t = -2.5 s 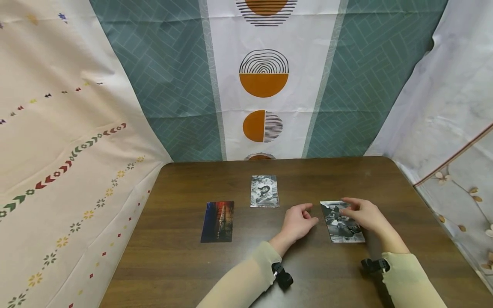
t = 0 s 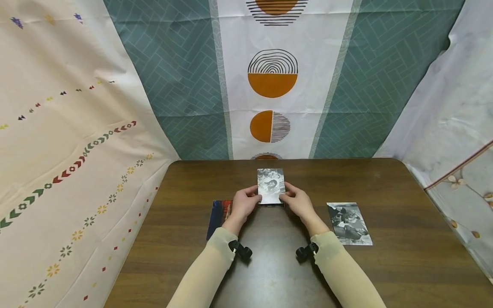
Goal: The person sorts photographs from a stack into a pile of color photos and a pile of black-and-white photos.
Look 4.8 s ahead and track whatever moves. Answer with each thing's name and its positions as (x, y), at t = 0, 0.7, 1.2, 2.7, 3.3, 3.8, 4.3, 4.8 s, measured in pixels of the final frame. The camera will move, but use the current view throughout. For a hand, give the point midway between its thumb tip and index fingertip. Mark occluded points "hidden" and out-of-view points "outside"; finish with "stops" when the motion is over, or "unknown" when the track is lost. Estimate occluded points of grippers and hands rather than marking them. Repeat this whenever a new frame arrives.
black-and-white photo of a reclining woman: (271, 186) (270, 188) (271, 192) (328, 215) (344, 220) (350, 224) stops
left hand: (258, 192) (257, 191) (258, 192) (312, 213) (329, 222) (333, 228) stops
right hand: (281, 189) (280, 191) (281, 195) (339, 213) (356, 219) (362, 221) stops

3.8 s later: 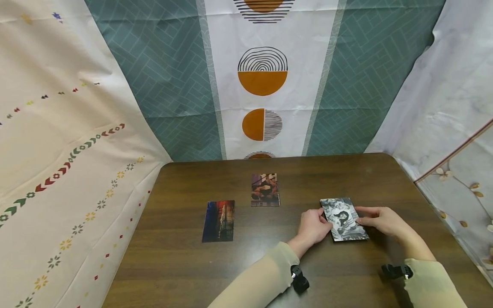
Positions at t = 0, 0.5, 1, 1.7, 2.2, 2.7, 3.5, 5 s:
left hand: (328, 223) (329, 224) (328, 223) (327, 220) (327, 226) (327, 219) (302, 202) (251, 194)
right hand: (355, 215) (357, 216) (356, 215) (355, 214) (355, 211) (355, 210) (332, 197) (274, 191)

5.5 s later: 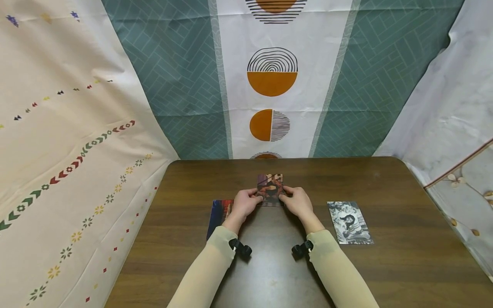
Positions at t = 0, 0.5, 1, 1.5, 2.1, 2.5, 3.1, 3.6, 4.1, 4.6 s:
dark red and orange color photo: (270, 190) (270, 190) (269, 189) (271, 187) (269, 189) (261, 192) (245, 200) (234, 209) (225, 214) (223, 217)
left hand: (258, 193) (257, 193) (257, 192) (258, 190) (254, 188) (247, 191) (231, 199) (220, 208) (211, 212) (208, 215)
right hand: (280, 191) (280, 191) (280, 191) (282, 189) (279, 191) (272, 193) (256, 200) (245, 208) (236, 213) (233, 215)

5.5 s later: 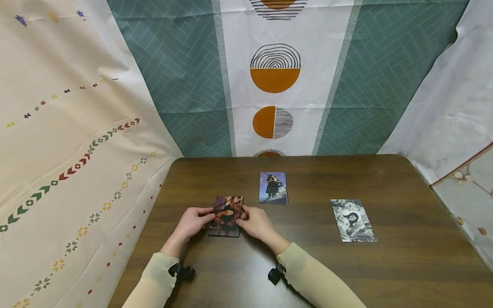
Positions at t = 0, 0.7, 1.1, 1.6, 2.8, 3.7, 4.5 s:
left hand: (212, 213) (212, 213) (211, 214) (211, 212) (260, 189) stops
right hand: (237, 214) (236, 214) (236, 214) (237, 213) (283, 190) stops

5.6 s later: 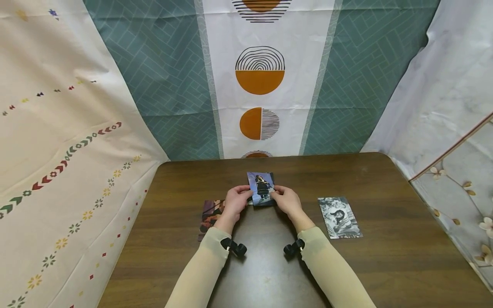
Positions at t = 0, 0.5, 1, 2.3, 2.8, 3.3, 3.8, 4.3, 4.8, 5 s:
purple-blue color photo of a figure in black: (261, 188) (261, 186) (257, 189) (223, 209) (215, 217) stops
left hand: (250, 190) (248, 188) (243, 190) (208, 209) (200, 217) stops
right hand: (270, 190) (271, 189) (268, 191) (235, 207) (226, 213) (226, 214) (225, 215) (226, 215) stops

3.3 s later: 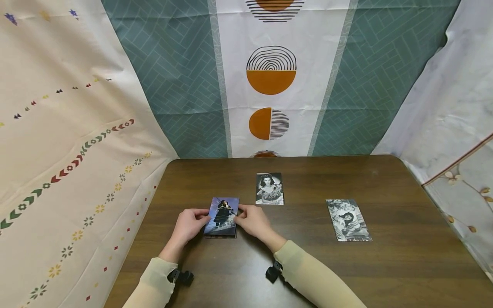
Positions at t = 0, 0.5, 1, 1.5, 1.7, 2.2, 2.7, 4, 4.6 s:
left hand: (207, 215) (206, 217) (207, 216) (208, 216) (208, 216) (208, 216) (208, 216) (246, 199) (258, 191)
right hand: (234, 213) (233, 213) (234, 214) (234, 216) (235, 217) (235, 217) (236, 215) (272, 198) (279, 191)

